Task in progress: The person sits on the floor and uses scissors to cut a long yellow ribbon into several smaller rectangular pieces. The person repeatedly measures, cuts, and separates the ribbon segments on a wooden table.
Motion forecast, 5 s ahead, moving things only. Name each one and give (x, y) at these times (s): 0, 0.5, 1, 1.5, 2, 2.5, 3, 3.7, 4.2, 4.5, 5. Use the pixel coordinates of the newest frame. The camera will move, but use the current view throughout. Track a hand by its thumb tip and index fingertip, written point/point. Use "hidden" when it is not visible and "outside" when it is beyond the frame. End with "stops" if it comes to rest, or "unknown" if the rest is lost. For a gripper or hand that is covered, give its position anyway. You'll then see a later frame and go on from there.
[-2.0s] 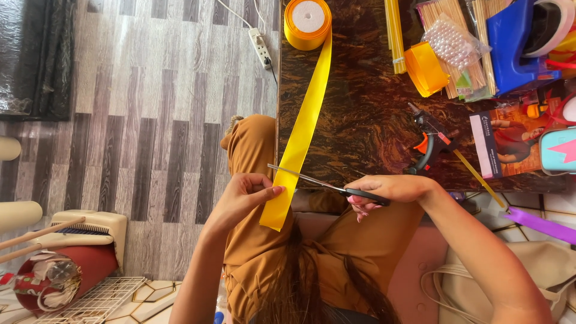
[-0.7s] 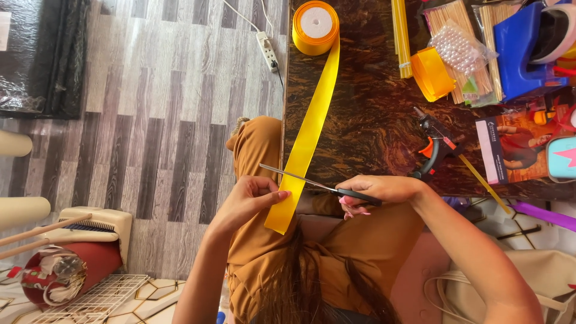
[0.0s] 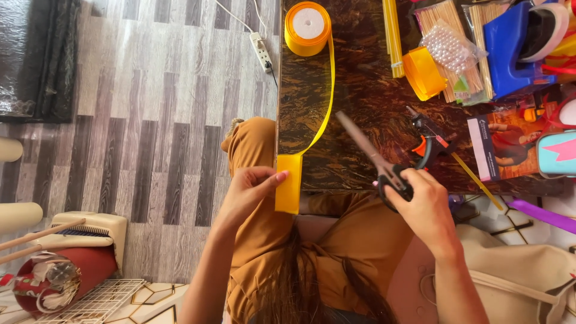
black-handled scissors: (380, 164) (388, 157) (404, 156) (404, 156) (404, 156) (404, 156) (404, 156) (389, 163) (381, 182) (374, 201) (364, 219)
roll of yellow ribbon with loose end: (307, 28) (307, 28) (307, 28) (307, 28) (307, 28) (311, 29) (311, 34) (305, 46) stops
short yellow ribbon piece: (288, 184) (318, 171) (326, 172) (361, 164) (427, 69) stops
left hand: (286, 177)/(287, 185) (317, 165)/(316, 164) (328, 167)/(324, 169) (314, 167)/(310, 159) (300, 167)/(289, 145) (285, 168)/(288, 164) (310, 188)/(317, 186) (312, 171)/(311, 168) (304, 184)/(302, 167) (299, 186)/(300, 172) (285, 181)/(284, 182)
right hand: (384, 191)/(398, 180) (381, 181)/(401, 180) (355, 183)/(359, 175) (359, 171)/(362, 175) (436, 70)/(444, 74) (430, 86)/(433, 73) (312, 158)/(313, 166) (380, 182)/(397, 166) (382, 211)/(396, 198) (379, 231)/(388, 214) (376, 238)/(382, 236)

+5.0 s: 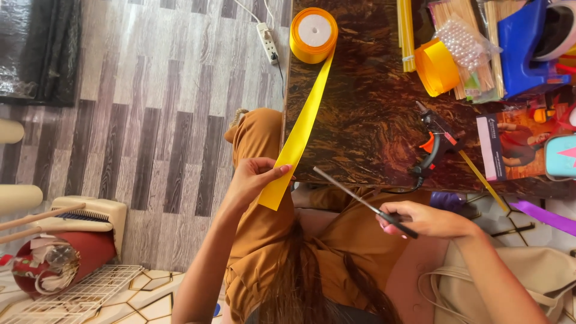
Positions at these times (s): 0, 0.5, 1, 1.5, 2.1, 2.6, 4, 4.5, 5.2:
black-handled scissors: (373, 209) (339, 184) (315, 179) (317, 181) (321, 186) (322, 187) (312, 184) (314, 184) (410, 160)
short yellow ribbon piece: hidden hidden hidden hidden hidden hidden hidden (270, 196) (295, 170)
left hand: (290, 170)/(289, 172) (282, 179)/(279, 183) (280, 178)/(279, 182) (280, 179)/(279, 184) (282, 181)/(280, 185) (279, 180)/(277, 185) (284, 185)/(283, 189) (285, 182)/(285, 185) (297, 152)/(298, 155)
right hand: (379, 231)/(385, 230) (355, 202)/(368, 208) (335, 195)/(351, 200) (334, 199)/(351, 202) (336, 202)/(350, 207) (336, 202)/(349, 206) (320, 197)/(337, 200) (326, 198)/(340, 203) (396, 185)/(412, 191)

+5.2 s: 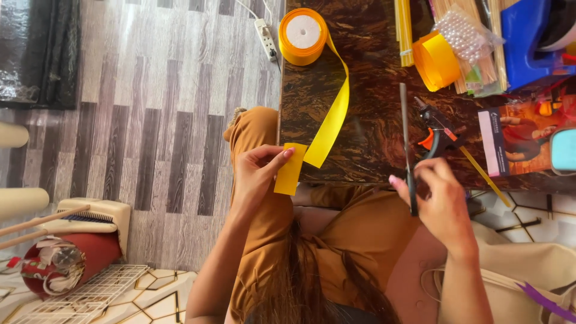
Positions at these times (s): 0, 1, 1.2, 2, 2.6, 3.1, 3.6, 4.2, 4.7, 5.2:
black-handled scissors: (408, 157) (384, 138) stops
short yellow ribbon piece: (290, 169) (320, 170) (329, 172) (350, 157) (333, 160) (333, 158) (329, 166) stops
left hand: (291, 151)/(293, 154) (324, 148)/(323, 161) (331, 146)/(341, 163) (333, 149)/(316, 135) (318, 176)/(317, 146) (331, 183)/(329, 166) (322, 174)/(324, 162) (324, 180)/(325, 163) stops
right hand: (394, 183)/(411, 189) (333, 188)/(345, 157) (330, 186)/(335, 174) (354, 162)/(353, 158) (333, 168)/(336, 166) (333, 164)/(336, 161) (332, 170)/(335, 169) (329, 176)/(337, 165) stops

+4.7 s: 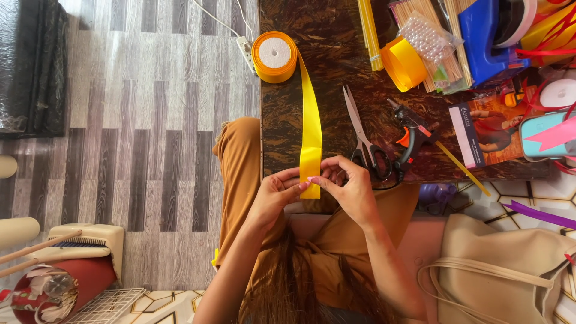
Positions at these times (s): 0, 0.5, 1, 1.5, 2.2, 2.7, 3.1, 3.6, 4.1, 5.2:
black-handled scissors: (362, 140) (362, 140) (362, 140) (362, 140) (362, 140) (362, 140) (365, 151) (364, 203) (366, 203) (329, 187)
short yellow ribbon piece: (311, 173) (310, 172) (309, 176) (311, 178) (308, 182) (304, 188) (297, 193) (293, 195) (286, 198) (282, 203)
left hand: (307, 185)/(308, 169) (308, 185)/(308, 167) (308, 188)/(308, 170) (308, 191)/(308, 173) (307, 169)/(311, 163) (310, 172)/(314, 173) (302, 176)/(308, 180) (299, 177)/(305, 183) (290, 181)/(297, 187) (289, 185)/(295, 192)
right hand: (310, 180)/(319, 169) (312, 180)/(319, 167) (312, 161)/(316, 161) (317, 163)/(318, 165) (315, 167)/(316, 169) (348, 165)/(353, 162) (366, 183)/(383, 168) (368, 229)/(368, 220) (378, 234)/(378, 217) (338, 202)/(352, 200)

